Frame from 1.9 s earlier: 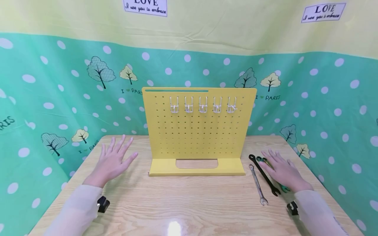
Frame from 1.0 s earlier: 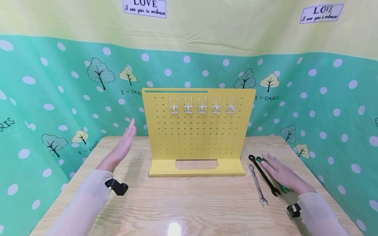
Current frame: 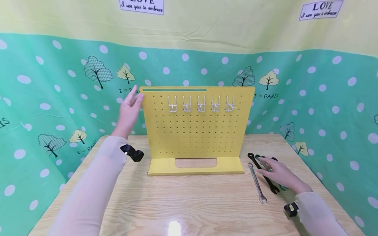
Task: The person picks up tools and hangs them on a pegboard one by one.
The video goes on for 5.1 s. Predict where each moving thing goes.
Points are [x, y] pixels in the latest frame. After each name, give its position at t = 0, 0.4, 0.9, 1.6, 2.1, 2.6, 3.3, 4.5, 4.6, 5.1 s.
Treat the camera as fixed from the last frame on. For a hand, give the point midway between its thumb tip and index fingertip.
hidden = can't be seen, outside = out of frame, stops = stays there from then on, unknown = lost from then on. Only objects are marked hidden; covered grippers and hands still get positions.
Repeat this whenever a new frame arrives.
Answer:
silver combination wrench: [257, 182] [257, 182] [257, 182] [257, 182] [258, 181] [258, 177] [240, 163] [188, 140] [184, 139] [177, 129]
right hand: [257, 165] [257, 169] [255, 177] [255, 182] [255, 181] [254, 174] [236, 161] [183, 138] [179, 135] [171, 127]

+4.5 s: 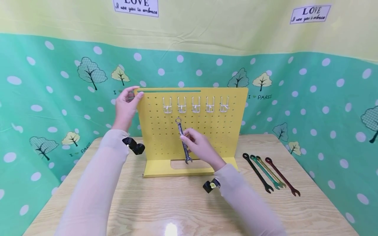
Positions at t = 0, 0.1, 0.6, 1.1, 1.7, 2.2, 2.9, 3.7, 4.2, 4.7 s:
silver combination wrench: [184, 141] [180, 139] [172, 130] [170, 130] [169, 127] [169, 124] stops
right hand: [178, 138] [174, 136] [166, 128] [165, 127] [164, 126] [167, 125] [180, 132] [222, 144] [244, 160] [253, 168]

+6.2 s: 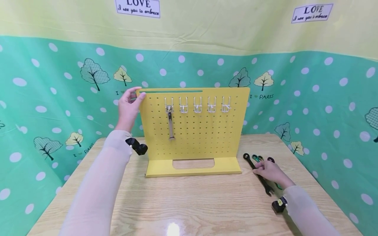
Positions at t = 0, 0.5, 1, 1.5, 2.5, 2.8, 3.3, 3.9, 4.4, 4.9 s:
black combination wrench: [258, 174] [259, 171] [256, 166] [244, 160] [209, 145] [201, 139] [192, 133] [190, 133] [186, 128] [184, 127]
right hand: [254, 170] [256, 168] [252, 163] [240, 158] [204, 144] [197, 138] [187, 131] [185, 131] [183, 128] [183, 127]

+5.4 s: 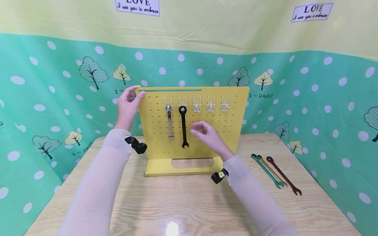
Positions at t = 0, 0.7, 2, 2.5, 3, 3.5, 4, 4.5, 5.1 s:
right hand: [190, 129] [219, 142] [262, 163] [263, 165] [262, 167] stops

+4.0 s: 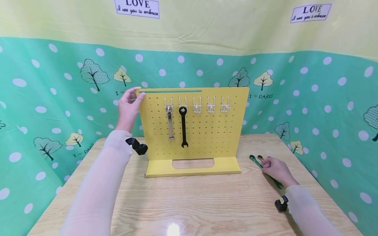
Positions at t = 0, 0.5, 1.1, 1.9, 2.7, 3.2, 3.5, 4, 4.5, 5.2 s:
green combination wrench: [266, 172] [265, 172] [265, 172] [257, 162] [226, 146] [209, 136] [204, 131] [202, 129] [200, 126] [196, 123]
right hand: [262, 168] [261, 169] [261, 169] [253, 159] [222, 144] [205, 133] [200, 128] [198, 126] [197, 125] [197, 123]

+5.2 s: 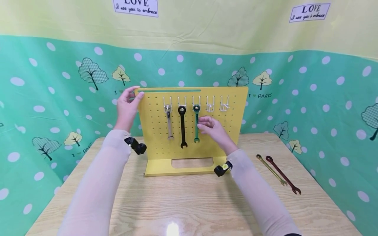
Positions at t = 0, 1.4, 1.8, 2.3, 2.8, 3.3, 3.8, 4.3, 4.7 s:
right hand: [196, 123] [222, 143] [236, 151] [258, 160] [269, 165] stops

